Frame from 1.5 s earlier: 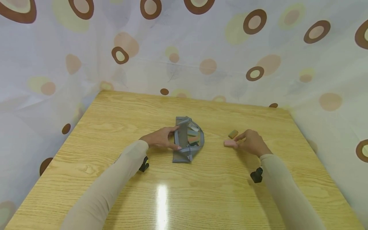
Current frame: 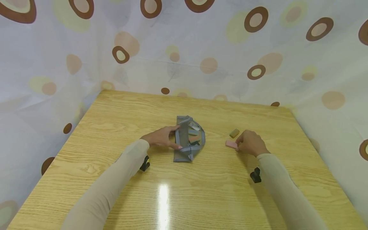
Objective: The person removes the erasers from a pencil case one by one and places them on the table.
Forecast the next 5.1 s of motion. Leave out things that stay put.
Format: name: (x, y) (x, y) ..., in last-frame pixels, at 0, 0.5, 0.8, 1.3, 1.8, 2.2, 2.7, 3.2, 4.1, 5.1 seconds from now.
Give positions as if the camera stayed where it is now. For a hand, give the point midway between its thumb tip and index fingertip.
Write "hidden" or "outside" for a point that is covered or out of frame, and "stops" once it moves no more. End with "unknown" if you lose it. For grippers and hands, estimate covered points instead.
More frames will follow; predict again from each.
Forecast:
orange and green eraser: (195, 138) (195, 138) (195, 138) (195, 138) (195, 138) (195, 138) (194, 139) (195, 139) (195, 138) (217, 132)
right hand: (237, 146) (236, 143) (232, 137) (211, 135) (203, 138) (203, 138) (202, 138) (202, 138) (202, 138) (224, 130)

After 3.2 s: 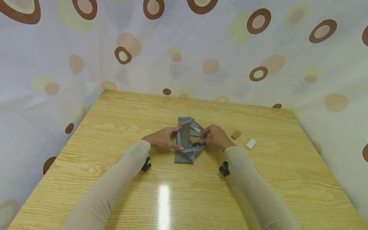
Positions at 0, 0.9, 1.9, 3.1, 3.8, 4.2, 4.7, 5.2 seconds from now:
orange and green eraser: (196, 140) (196, 140) (219, 133) (247, 150) stops
right hand: (204, 140) (204, 139) (226, 132) (254, 148) (254, 152) (254, 152) (253, 146) (229, 130)

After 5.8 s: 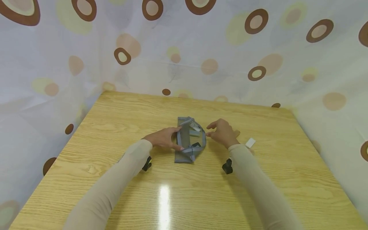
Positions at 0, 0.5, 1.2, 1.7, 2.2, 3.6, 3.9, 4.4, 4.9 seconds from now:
gray-blue eraser: (194, 133) (194, 133) (195, 133) (195, 133) (196, 132) (223, 139) (225, 144) (227, 150) (226, 150)
right hand: (209, 131) (203, 133) (202, 134) (202, 135) (203, 132) (231, 140) (233, 146) (234, 152) (234, 153)

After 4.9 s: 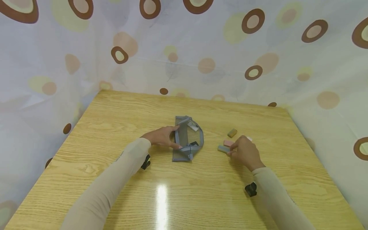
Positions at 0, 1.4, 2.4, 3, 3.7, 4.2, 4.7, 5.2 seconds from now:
long white eraser: (193, 127) (193, 127) (193, 127) (193, 127) (193, 127) (194, 128) (206, 126) (222, 130)
right hand: (231, 151) (203, 130) (200, 130) (199, 130) (199, 130) (202, 129) (213, 129) (229, 134)

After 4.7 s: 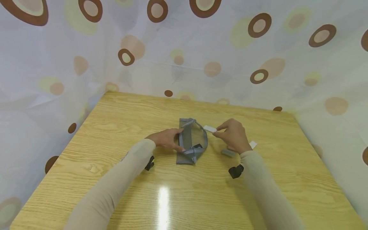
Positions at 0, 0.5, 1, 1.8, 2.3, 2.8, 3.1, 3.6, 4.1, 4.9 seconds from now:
long white eraser: (210, 129) (227, 133) (240, 147) (245, 159) stops
right hand: (217, 132) (233, 137) (247, 150) (252, 162) (251, 163) (251, 164) (250, 164) (249, 159) (224, 137) (205, 145)

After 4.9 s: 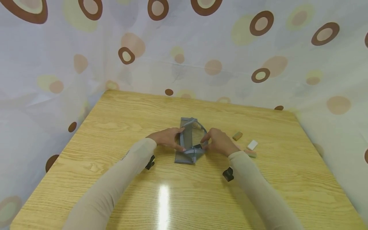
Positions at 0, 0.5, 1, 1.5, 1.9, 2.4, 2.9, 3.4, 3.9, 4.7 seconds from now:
black eraser: (198, 146) (197, 147) (198, 146) (198, 146) (200, 143) (209, 135) (218, 134) (221, 137) stops
right hand: (205, 145) (204, 146) (204, 145) (204, 144) (207, 140) (216, 134) (225, 134) (227, 137) (228, 139) (224, 135)

